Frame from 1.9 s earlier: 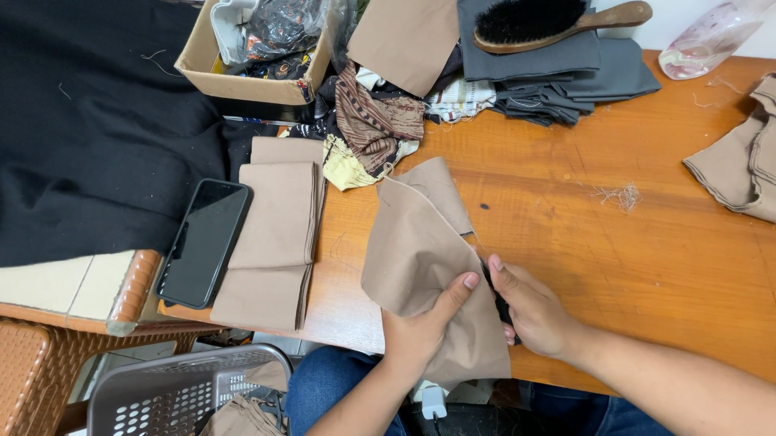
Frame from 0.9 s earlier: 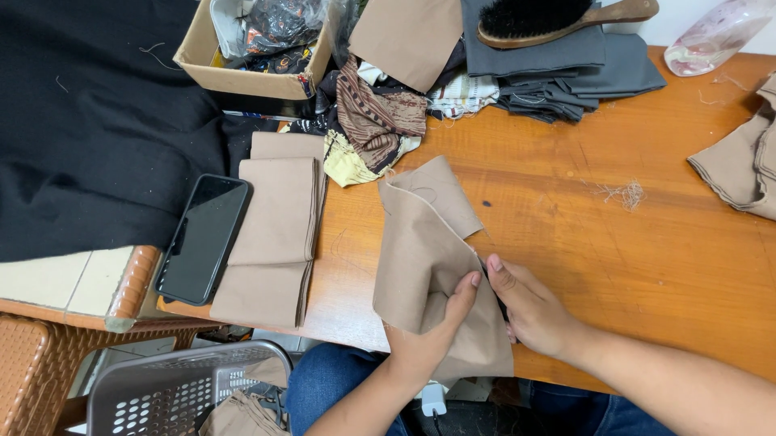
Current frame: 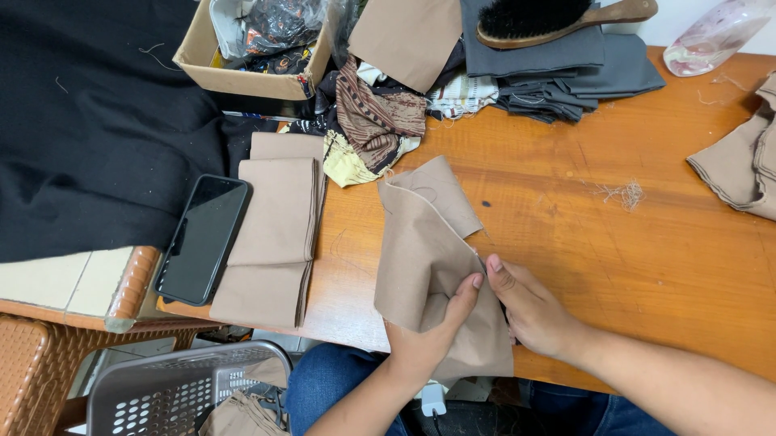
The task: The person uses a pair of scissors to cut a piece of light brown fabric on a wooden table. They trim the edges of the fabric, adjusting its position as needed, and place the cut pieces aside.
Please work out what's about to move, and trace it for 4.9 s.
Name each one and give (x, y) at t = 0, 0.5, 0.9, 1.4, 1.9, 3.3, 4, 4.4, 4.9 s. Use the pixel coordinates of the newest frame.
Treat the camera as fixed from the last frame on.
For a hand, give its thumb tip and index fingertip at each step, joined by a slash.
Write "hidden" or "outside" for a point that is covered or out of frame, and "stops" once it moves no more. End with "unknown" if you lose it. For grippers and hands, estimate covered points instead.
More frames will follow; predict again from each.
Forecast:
light brown fabric piece: (438, 269) (438, 269) (433, 267) (436, 267) (437, 268) (438, 269) (430, 270) (407, 276) (407, 283)
black thread snips: (501, 303) (502, 304) (500, 304) (504, 297) (502, 297) (499, 299) (495, 279) (489, 292) (486, 299)
left hand: (478, 277)/(464, 260) (476, 277)/(463, 256) (457, 273)/(461, 257) (459, 271)/(461, 266) (472, 274)/(458, 261) (473, 274)/(461, 261) (444, 275)/(449, 247) (370, 329)/(377, 249) (402, 273)/(395, 229)
right hand: (492, 258)/(468, 302) (490, 258)/(470, 304) (490, 261)/(467, 304) (497, 252)/(490, 307) (496, 254)/(486, 309) (491, 251)/(456, 289) (464, 292)/(454, 288) (453, 311)/(447, 307) (454, 317)/(477, 322)

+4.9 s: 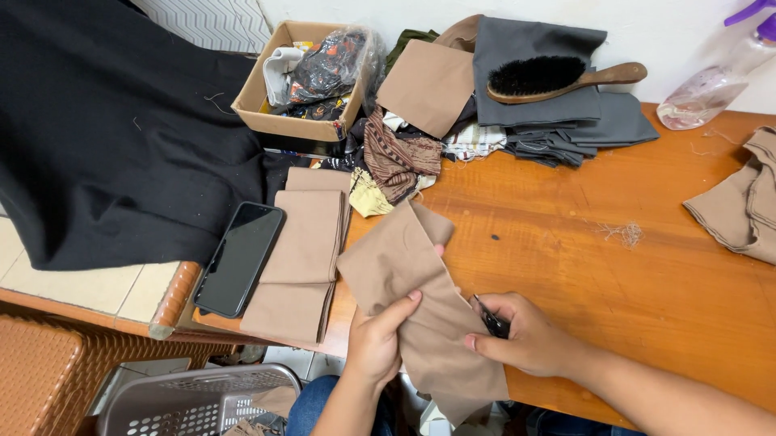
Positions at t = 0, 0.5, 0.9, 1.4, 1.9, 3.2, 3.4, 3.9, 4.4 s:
black thread snips: (492, 321) (496, 312) (501, 322) (497, 327) (496, 326) (499, 335) stops
left hand: (418, 292)/(412, 255) (447, 304)/(439, 270) (445, 297)/(430, 262) (449, 294)/(441, 268) (447, 296)/(435, 281) (458, 298)/(442, 288) stops
right hand: (463, 337)/(484, 342) (463, 326)/(471, 328) (497, 294)/(469, 300) (488, 297)/(454, 289) (488, 295)/(452, 301) (487, 299)/(454, 307) (486, 298)/(469, 329) stops

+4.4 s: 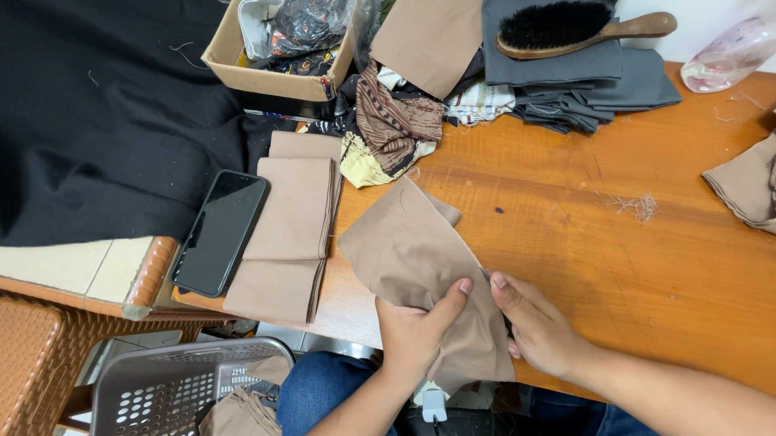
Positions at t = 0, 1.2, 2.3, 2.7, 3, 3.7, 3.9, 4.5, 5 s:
light brown fabric piece: (427, 279) (432, 277) (438, 276) (439, 276) (438, 276) (438, 276) (441, 276) (447, 277) (448, 277)
black thread snips: (504, 319) (510, 315) (512, 312) (512, 312) (512, 312) (512, 311) stops
left hand: (465, 281)/(447, 269) (470, 283)/(455, 270) (478, 286)/(464, 266) (479, 287)/(470, 265) (479, 287)/(469, 267) (479, 288)/(468, 265) (480, 289)/(466, 265) (488, 294)/(476, 266) (489, 296)/(476, 268)
right hand: (494, 276)/(475, 312) (496, 273)/(483, 317) (501, 266)/(469, 298) (501, 267)/(481, 309) (500, 267)/(478, 308) (501, 266)/(475, 305) (503, 264)/(480, 301) (509, 258)/(460, 272) (508, 256)/(453, 273)

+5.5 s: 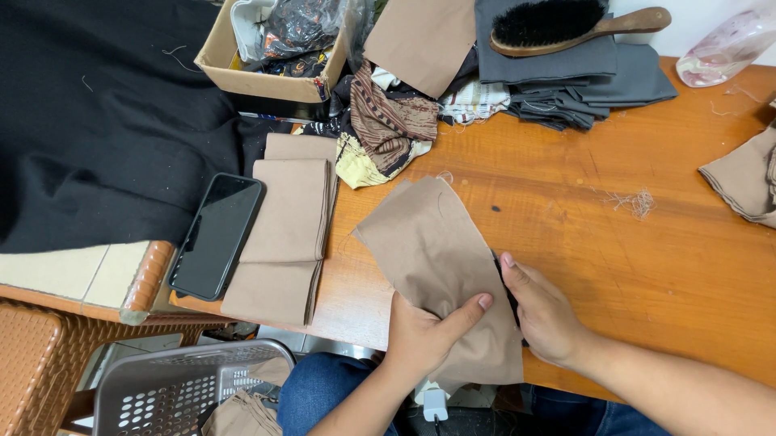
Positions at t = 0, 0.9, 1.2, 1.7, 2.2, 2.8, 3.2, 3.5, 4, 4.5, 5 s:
light brown fabric piece: (444, 279) (443, 278) (445, 278) (439, 273) (436, 279) (427, 282) (436, 280) (440, 276) stops
black thread snips: (513, 304) (510, 302) (510, 298) (500, 280) (497, 282) (505, 298) (509, 302) (510, 308) stops
left hand: (485, 297)/(473, 270) (481, 294)/(474, 271) (477, 298)/(474, 273) (438, 282)/(425, 251) (427, 260)/(452, 244) (454, 280)/(454, 261) (470, 275)/(466, 254) (475, 272)/(460, 252) (473, 268)/(466, 260) stops
right hand: (507, 255)/(458, 261) (503, 256)/(454, 262) (507, 254)/(454, 261) (468, 287)/(458, 281) (464, 297)/(483, 296) (516, 266)/(475, 285) (510, 279)/(466, 276) (503, 267)/(490, 312) (504, 266)/(491, 319) stops

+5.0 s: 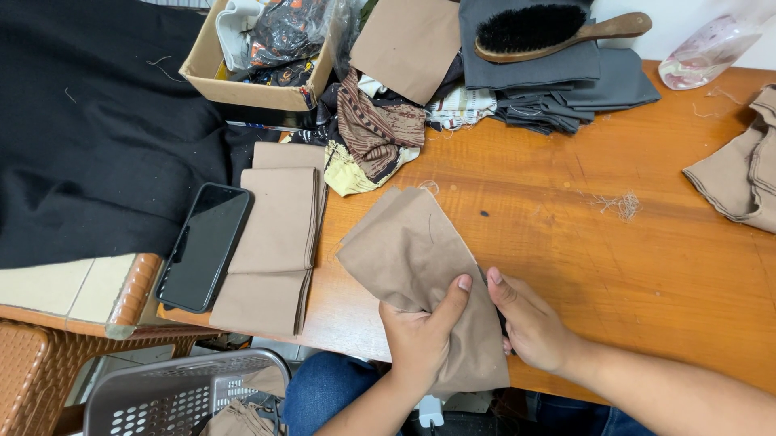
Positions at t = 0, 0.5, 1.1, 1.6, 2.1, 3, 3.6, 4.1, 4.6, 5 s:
left hand: (463, 277)/(453, 263) (465, 277)/(457, 263) (465, 277)/(457, 261) (468, 280)/(460, 264) (472, 281)/(461, 264) (478, 284)/(463, 260) (479, 284)/(469, 261) (480, 285)/(471, 267) (480, 284)/(470, 258) (483, 287)/(474, 264)
right hand: (493, 272)/(482, 325) (494, 271)/(483, 322) (492, 272)/(486, 325) (496, 268)/(482, 323) (498, 267)/(474, 315) (498, 262)/(482, 315) (500, 261)/(449, 283) (501, 261)/(448, 287) (503, 257)/(450, 277) (502, 256)/(445, 271)

